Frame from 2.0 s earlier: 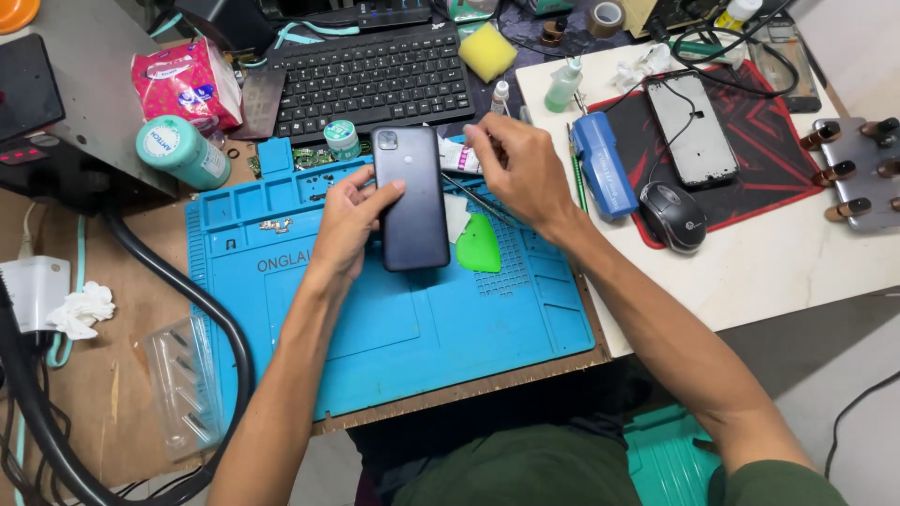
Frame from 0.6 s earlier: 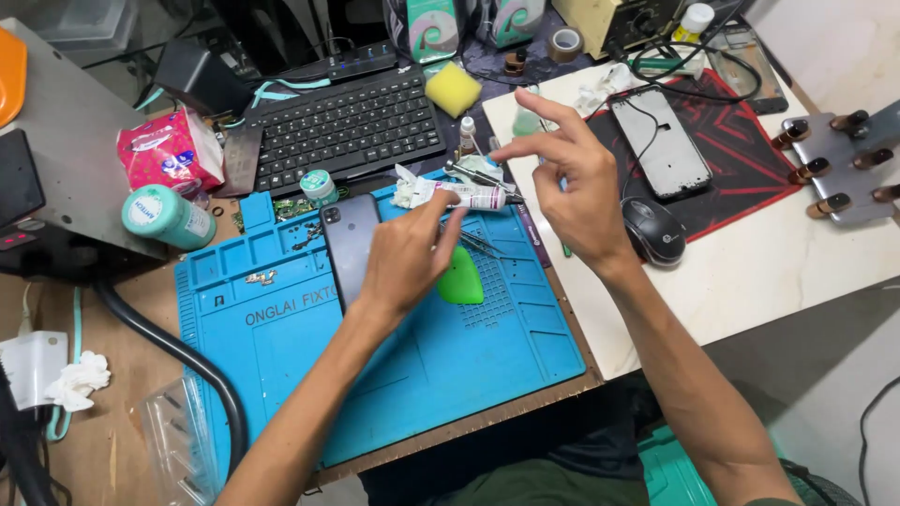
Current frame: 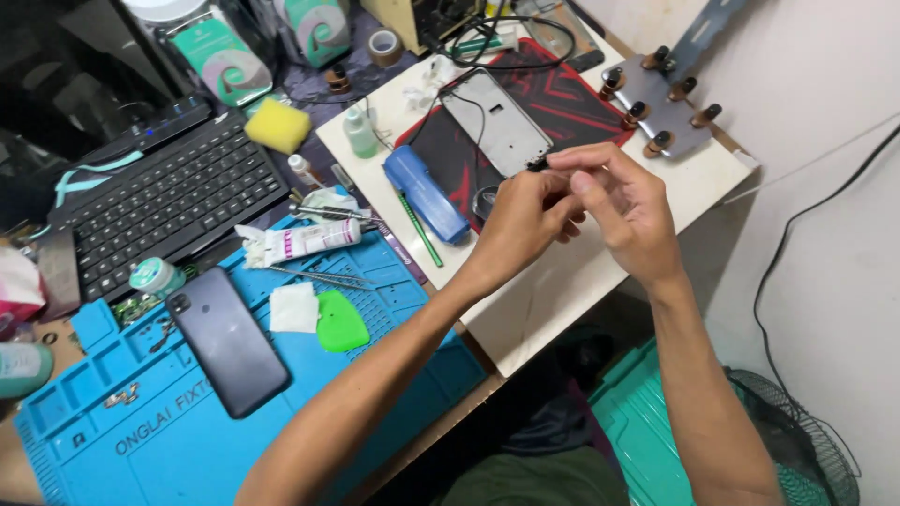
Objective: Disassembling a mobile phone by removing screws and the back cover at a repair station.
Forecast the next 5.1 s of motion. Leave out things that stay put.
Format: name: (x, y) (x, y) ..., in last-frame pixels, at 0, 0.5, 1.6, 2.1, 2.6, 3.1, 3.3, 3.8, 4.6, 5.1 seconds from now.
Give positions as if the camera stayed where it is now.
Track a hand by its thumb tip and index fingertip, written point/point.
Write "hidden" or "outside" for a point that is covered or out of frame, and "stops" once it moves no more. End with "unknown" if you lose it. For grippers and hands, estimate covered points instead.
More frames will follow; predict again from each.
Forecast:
silver smartphone: (658, 105) (658, 105) (561, 131) (407, 152) (388, 179) (340, 207) (339, 224) (284, 275) (248, 293) (237, 294)
black computer mouse: (487, 204) (487, 204) (487, 204) (487, 204) (499, 181) (509, 173) stops
blue plastic case: (426, 194) (426, 194) (426, 194) (426, 194) (426, 194) (426, 194) (397, 177) (406, 144) (422, 163) (422, 163)
phone screen frame with metal backing: (495, 122) (495, 122) (495, 122) (495, 122) (493, 106) (503, 103) stops
orange screw clamp: (682, 89) hidden hidden (445, 130) (426, 161) (379, 184) (377, 203) (324, 250) (297, 262) (290, 260)
orange screw clamp: (705, 115) hidden hidden (470, 173) (445, 203) (401, 225) (397, 245) (340, 291) (303, 304) (293, 298)
orange screw clamp: (655, 59) (655, 59) (553, 86) (409, 77) (393, 108) (342, 135) (342, 152) (288, 206) (259, 221) (245, 222)
orange screw clamp: (612, 82) (612, 82) (521, 107) (352, 123) (337, 147) (289, 177) (289, 193) (242, 251) (219, 264) (209, 271)
orange screw clamp: (634, 115) (634, 115) hidden hidden hidden hidden hidden hidden (259, 302) (251, 304)
orange screw clamp: (657, 143) (657, 143) hidden (419, 215) (399, 237) (358, 261) (356, 279) (313, 327) (295, 332) (290, 330)
left hand: (591, 194)/(590, 210) (625, 157)/(640, 152) (574, 131)/(577, 125) (397, 152)/(402, 142) (375, 176)/(381, 175) (328, 209)/(334, 203) (324, 227)/(329, 219) (261, 277)/(269, 267) (232, 291)/(230, 283) (211, 290)/(216, 286)
right hand: (587, 172)/(563, 159) (638, 122)/(655, 101) (575, 179)/(579, 111) (496, 233)/(512, 154) (480, 204)/(499, 134) (416, 206)/(428, 137) (392, 206)/(386, 139) (398, 169)/(389, 108) (248, 276)/(288, 271) (267, 264)/(232, 267)

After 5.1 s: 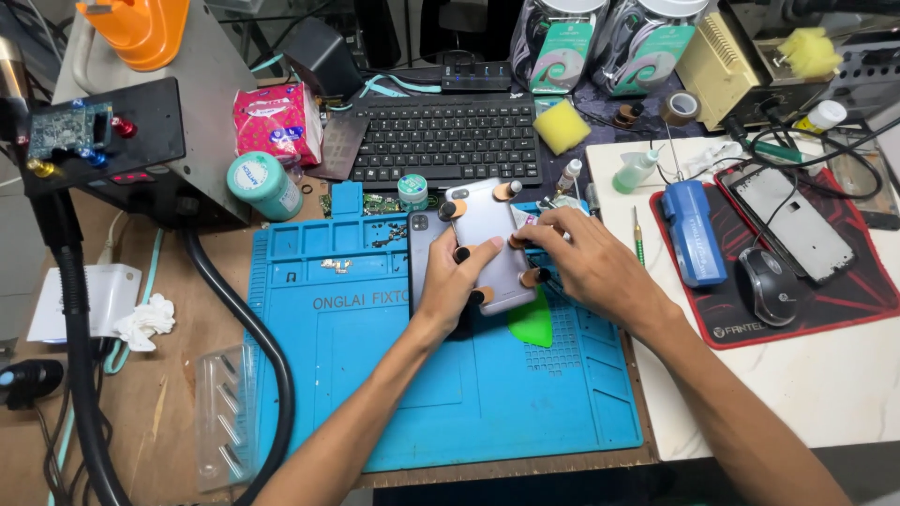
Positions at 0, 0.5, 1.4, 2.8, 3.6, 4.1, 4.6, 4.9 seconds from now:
silver smartphone: (491, 246) (495, 240) (479, 235) (439, 222) (445, 225) (440, 223) (422, 216) (412, 213)
orange screw clamp: (519, 240) (528, 240) (538, 233) hidden hidden hidden (479, 242) (479, 242)
orange screw clamp: (534, 277) (540, 273) (519, 277) (486, 248) (491, 251) (487, 248) (492, 226) (508, 202)
orange screw clamp: (508, 190) (512, 183) (501, 182) (449, 163) (454, 166) (447, 165) (428, 158) (416, 154)
orange screw clamp: (451, 209) (456, 204) (440, 198) (397, 192) (404, 193) (397, 193) (376, 189) (365, 189)
orange screw clamp: (461, 254) (465, 252) (445, 247) (415, 238) (421, 241) (416, 238) (395, 234) (401, 237)
orange screw clamp: (481, 295) (481, 293) (462, 291) (442, 276) (447, 278) (442, 276) (424, 271) (416, 268)
left hand: (506, 237)/(500, 234) (512, 230)/(506, 230) (495, 228)/(486, 225) (449, 211)/(441, 219) (455, 223)/(449, 226) (450, 219)/(443, 224) (432, 210)/(422, 215) (421, 205)/(412, 209)
right hand: (544, 241)/(522, 227) (536, 244)/(531, 223) (539, 238)/(534, 220) (483, 248)/(508, 251) (498, 253)/(506, 242) (496, 256)/(487, 240) (512, 230)/(502, 221) (516, 207)/(511, 194)

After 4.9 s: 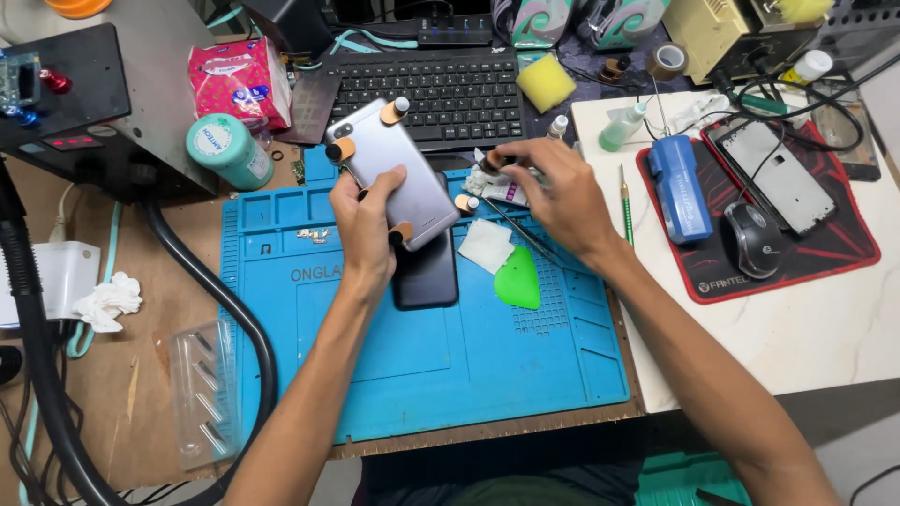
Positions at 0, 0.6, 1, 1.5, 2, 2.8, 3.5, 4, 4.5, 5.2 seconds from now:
silver smartphone: (392, 174) (429, 188) (449, 195) (435, 190) (443, 197) (451, 196) (452, 197) (449, 200) (466, 212) (461, 208)
white and purple glue tube: (499, 187) (515, 187) (579, 157) hidden hidden hidden (645, 198) stops
crumpled white tissue: (477, 174) (477, 174) (477, 174) (477, 174) (522, 133) hidden hidden hidden hidden hidden
metal hand tools bundled with cloth: (554, 170) (554, 170) (554, 170) hidden hidden (563, 178) (602, 151) (582, 147) stops
small amber dropper bottle: (557, 129) (557, 129) (557, 129) (557, 129) (557, 129) (557, 129) (582, 136) (574, 130) (574, 130) (586, 99)
orange screw clamp: (394, 110) (439, 126) (466, 135) (448, 129) (459, 135) (467, 136) (467, 137) (465, 139) (488, 152) (479, 149)
orange screw clamp: (340, 149) (382, 158) (404, 161) (388, 158) (396, 163) (405, 163) (405, 164) (402, 167) (423, 176) (415, 172)
orange screw clamp: (382, 200) (398, 205) (412, 213) (400, 209) (409, 213) (415, 214) (416, 215) (413, 217) (431, 229) (425, 223)
orange screw clamp: (399, 233) (426, 250) (440, 256) (429, 251) (434, 257) (441, 256) (441, 259) (440, 261) (452, 273) (446, 268)
left hand: (402, 165)/(393, 171) (441, 182)/(430, 187) (462, 188)/(453, 189) (447, 186)/(440, 187) (456, 188)/(448, 191) (462, 190)/(455, 191) (463, 192)/(457, 191) (457, 198)/(454, 187) (472, 209)/(473, 196) (466, 205)/(465, 195)
right hand: (502, 165)/(497, 151) (528, 201)/(527, 168) (581, 193)/(588, 149) (534, 183)/(534, 165) (536, 157)/(536, 149) (552, 194)/(559, 180) (582, 167)/(596, 149) (608, 131)/(614, 111) (602, 132)/(604, 138) (595, 96)/(609, 87)

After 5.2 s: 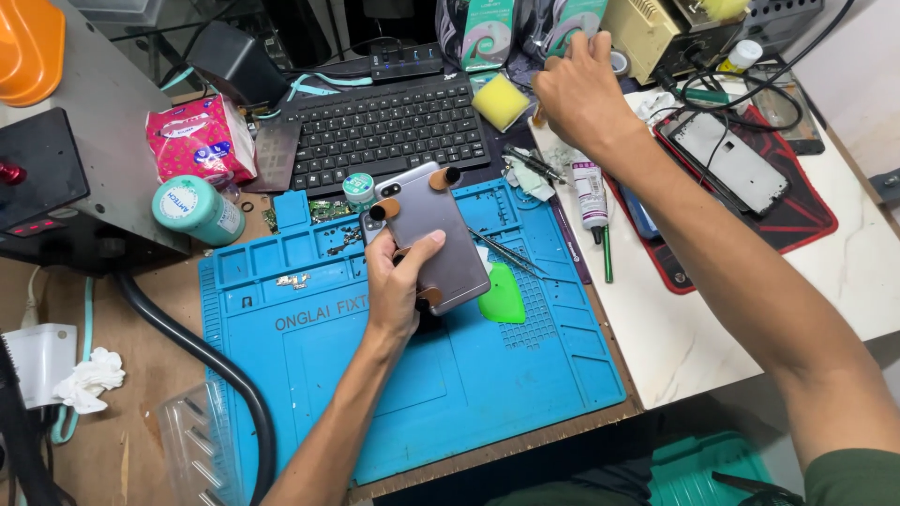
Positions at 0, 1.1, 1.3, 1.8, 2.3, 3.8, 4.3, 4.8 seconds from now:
silver smartphone: (433, 238) (433, 240) (414, 230) (402, 226) (429, 235) (444, 248) stops
metal tweezers: (506, 254) (506, 254) (506, 254) (477, 236) (540, 169) hidden hidden hidden
orange screw clamp: (443, 179) (450, 181) (423, 171) (407, 164) (441, 176) (464, 190) stops
orange screw clamp: (384, 209) (394, 204) (370, 197) (353, 197) (385, 204) (408, 208) stops
orange screw clamp: (401, 257) (405, 253) (386, 244) (374, 243) (399, 252) (413, 256) stops
orange screw clamp: (427, 298) (429, 296) (415, 286) (407, 281) (427, 292) (432, 302) stops
left hand: (438, 235)/(436, 224) (446, 225)/(446, 226) (420, 216)/(418, 221) (406, 213)/(404, 222) (435, 223)/(431, 230) (456, 232)/(454, 240) (447, 232)/(443, 238) (449, 233)/(446, 239)
right hand: (549, 108)/(561, 98) (468, 194)/(494, 197) (494, 199)/(497, 202) (488, 248)/(483, 230) (537, 182)/(542, 171) (471, 195)/(470, 179) (474, 189)/(459, 180) (469, 196)/(461, 179)

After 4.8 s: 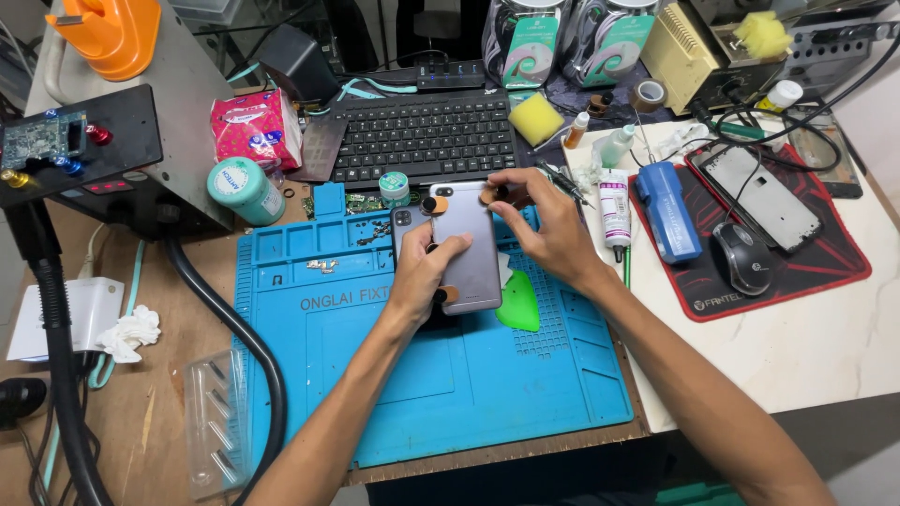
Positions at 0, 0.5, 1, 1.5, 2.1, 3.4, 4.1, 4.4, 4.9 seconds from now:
silver smartphone: (465, 247) (449, 234) (461, 243) (477, 244) (429, 184) (429, 191) (428, 184) (424, 180) (500, 189)
orange screw clamp: (435, 205) (410, 194) (426, 199) (485, 188) (485, 178) (484, 210) (482, 210) (486, 202) (535, 138)
orange screw clamp: (433, 249) (413, 237) (432, 229) (453, 221) (444, 155) (458, 171) (461, 170) (458, 166) (500, 150)
orange screw clamp: (444, 295) (430, 285) (432, 293) (425, 256) (409, 133) (431, 135) (439, 130) (429, 128) (465, 163)
left hand: (472, 233)/(469, 240) (451, 222)/(448, 228) (466, 231)/(466, 239) (423, 197)/(458, 208) (461, 214)/(417, 173) (466, 224)/(424, 173) (468, 219)/(438, 173) (460, 214)/(434, 172) (483, 245)/(492, 207)
right hand: (495, 200)/(488, 184) (495, 208)/(496, 193) (508, 185)/(492, 178) (513, 191)/(504, 194) (479, 214)/(483, 207) (492, 207)/(497, 197) (491, 207)/(498, 196) (476, 216)/(486, 209) (539, 159)/(530, 154)

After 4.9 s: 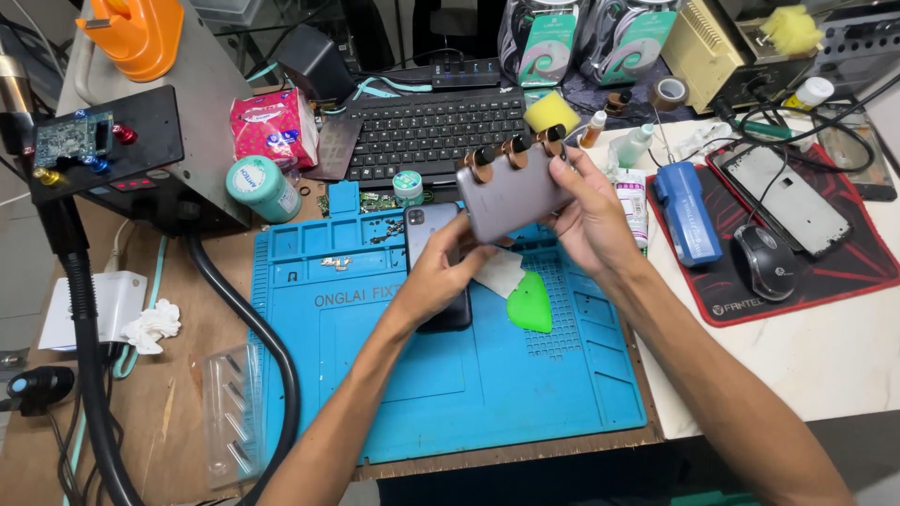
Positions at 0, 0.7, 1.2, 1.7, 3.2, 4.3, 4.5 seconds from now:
silver smartphone: (516, 190) (517, 272) (533, 257) (585, 212) (517, 205) (544, 172) (607, 135)
orange screw clamp: (553, 139) (476, 230) (487, 220) (455, 195) hidden hidden (512, 181)
orange screw clamp: (516, 150) (487, 277) (503, 264) (554, 213) (490, 202) (445, 190) (450, 184)
orange screw clamp: (481, 163) (499, 321) (517, 308) (560, 256) (482, 246) (496, 214) (550, 156)
left hand: (498, 246)/(507, 208) (494, 235)/(470, 224) (487, 228)/(481, 212) (458, 202)/(449, 188) (493, 209)/(494, 185) (443, 187)/(430, 192) (448, 180)/(435, 179)
right hand: (556, 160)/(547, 155) (492, 219)/(489, 208) (506, 204)/(503, 196) (574, 149)/(567, 150) (529, 184)/(518, 166) (551, 182)/(564, 136) (611, 147)/(631, 112)

